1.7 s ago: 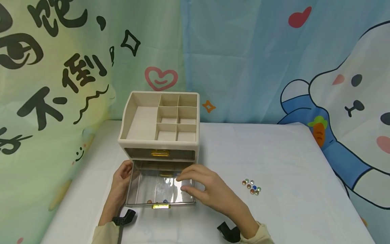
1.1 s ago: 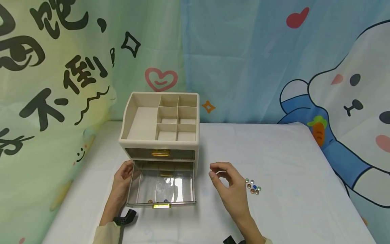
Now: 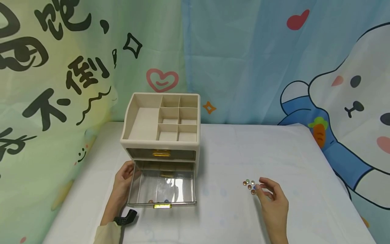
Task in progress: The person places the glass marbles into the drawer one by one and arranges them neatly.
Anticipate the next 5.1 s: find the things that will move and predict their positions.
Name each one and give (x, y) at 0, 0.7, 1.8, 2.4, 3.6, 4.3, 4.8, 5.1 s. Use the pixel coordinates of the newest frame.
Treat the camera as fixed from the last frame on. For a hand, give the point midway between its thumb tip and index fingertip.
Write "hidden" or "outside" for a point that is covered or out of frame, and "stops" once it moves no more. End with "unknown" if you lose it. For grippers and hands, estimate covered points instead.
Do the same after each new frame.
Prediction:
brown glass marble: hidden hidden (258, 194) (261, 192) (231, 182) (205, 179) (194, 177) (186, 178)
right hand: (261, 180) (264, 185) (261, 189) (264, 188) (234, 179) (209, 177) (199, 176) (192, 176)

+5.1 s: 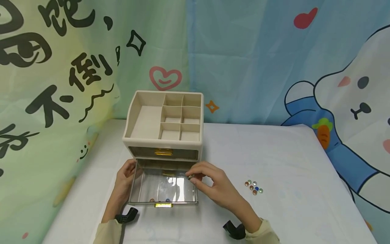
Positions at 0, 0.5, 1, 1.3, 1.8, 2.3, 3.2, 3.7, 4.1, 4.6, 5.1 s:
brown glass marble: (188, 178) (180, 180) (163, 186) (154, 192) (149, 195) hidden hidden (140, 201) stops
right hand: (194, 176) (185, 178) (168, 186) (159, 190) (155, 193) (159, 199) (163, 199) (165, 197) (169, 194) (179, 192) (194, 187)

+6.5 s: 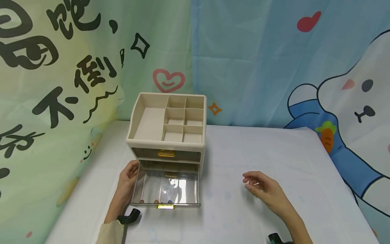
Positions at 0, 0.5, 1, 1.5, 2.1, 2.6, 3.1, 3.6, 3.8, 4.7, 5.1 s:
pale green glass marble: hidden hidden hidden hidden (264, 194) (263, 196) (263, 192) (256, 185) (251, 180) (221, 169) (211, 169)
right hand: (247, 178) (260, 179) (261, 183) (259, 187) (264, 191) (266, 193) (266, 191) (258, 182) (253, 179) (225, 168) (214, 168)

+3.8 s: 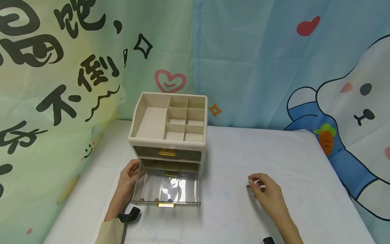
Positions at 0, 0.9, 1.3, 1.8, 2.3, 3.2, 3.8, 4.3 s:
pale green glass marble: (250, 180) (221, 168) (211, 168) (199, 169) (189, 177) (178, 191) hidden hidden
right hand: (252, 179) (225, 167) (215, 167) (204, 169) (195, 177) (184, 189) stops

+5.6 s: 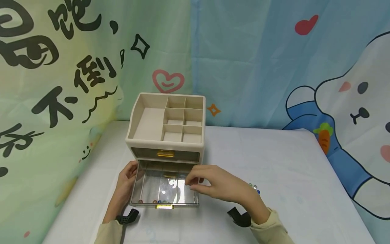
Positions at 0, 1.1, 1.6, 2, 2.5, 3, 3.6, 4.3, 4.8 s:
right hand: (194, 186) (234, 186) (245, 184) (250, 183) (254, 182) (257, 187) (258, 193) stops

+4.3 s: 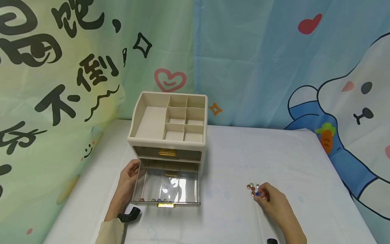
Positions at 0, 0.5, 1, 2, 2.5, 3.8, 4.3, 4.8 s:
blue glass marble: (257, 194) (257, 193) (256, 192) (236, 182) (221, 176) (179, 184) (172, 199) (172, 199)
right hand: (258, 193) (259, 193) (259, 191) (239, 180) (224, 174) (183, 184) stops

